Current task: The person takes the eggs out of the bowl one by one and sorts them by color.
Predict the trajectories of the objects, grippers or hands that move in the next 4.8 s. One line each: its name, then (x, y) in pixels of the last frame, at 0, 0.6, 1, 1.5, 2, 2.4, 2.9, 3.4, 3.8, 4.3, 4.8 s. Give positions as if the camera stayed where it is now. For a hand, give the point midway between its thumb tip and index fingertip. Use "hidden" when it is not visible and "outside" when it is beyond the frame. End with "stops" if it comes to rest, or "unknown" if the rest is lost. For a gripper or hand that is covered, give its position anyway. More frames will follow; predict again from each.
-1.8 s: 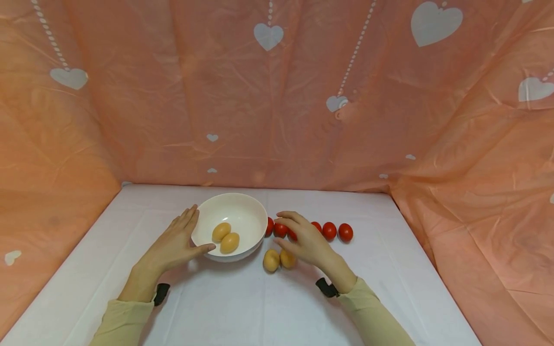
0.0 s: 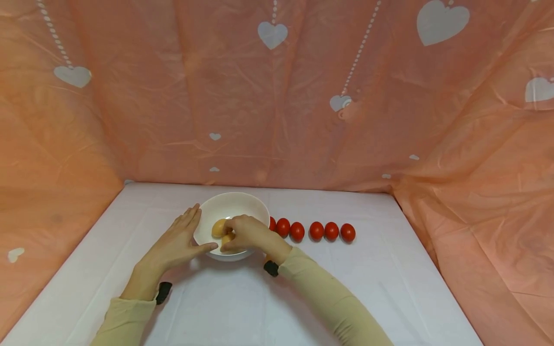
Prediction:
yellow egg: (229, 239) (229, 236) (228, 232) (239, 222) (263, 219) (284, 228) (301, 240) (305, 253) stops
right hand: (220, 243) (221, 239) (223, 233) (232, 224) (257, 220) (277, 228) (294, 242) (299, 252) (298, 260) (297, 261) (296, 256)

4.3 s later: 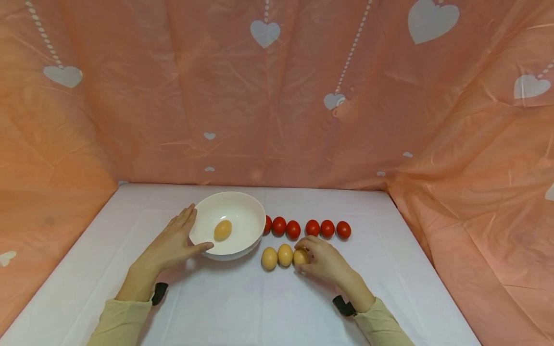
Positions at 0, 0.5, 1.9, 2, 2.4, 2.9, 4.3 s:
right hand: (293, 260) (292, 255) (231, 219) (228, 221) (218, 225) (213, 227) (214, 228)

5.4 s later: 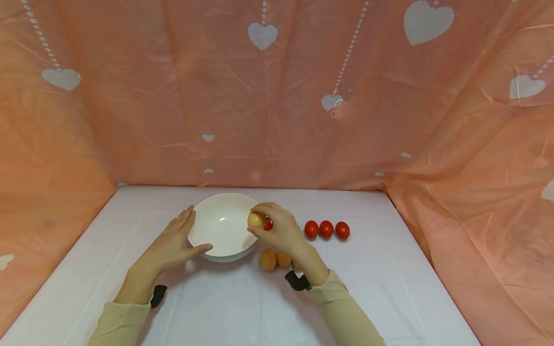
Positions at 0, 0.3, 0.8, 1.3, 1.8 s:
yellow egg: (255, 221) (270, 222) (292, 229) (310, 242) (318, 254)
right hand: (247, 221) (260, 222) (284, 228) (302, 242) (310, 252)

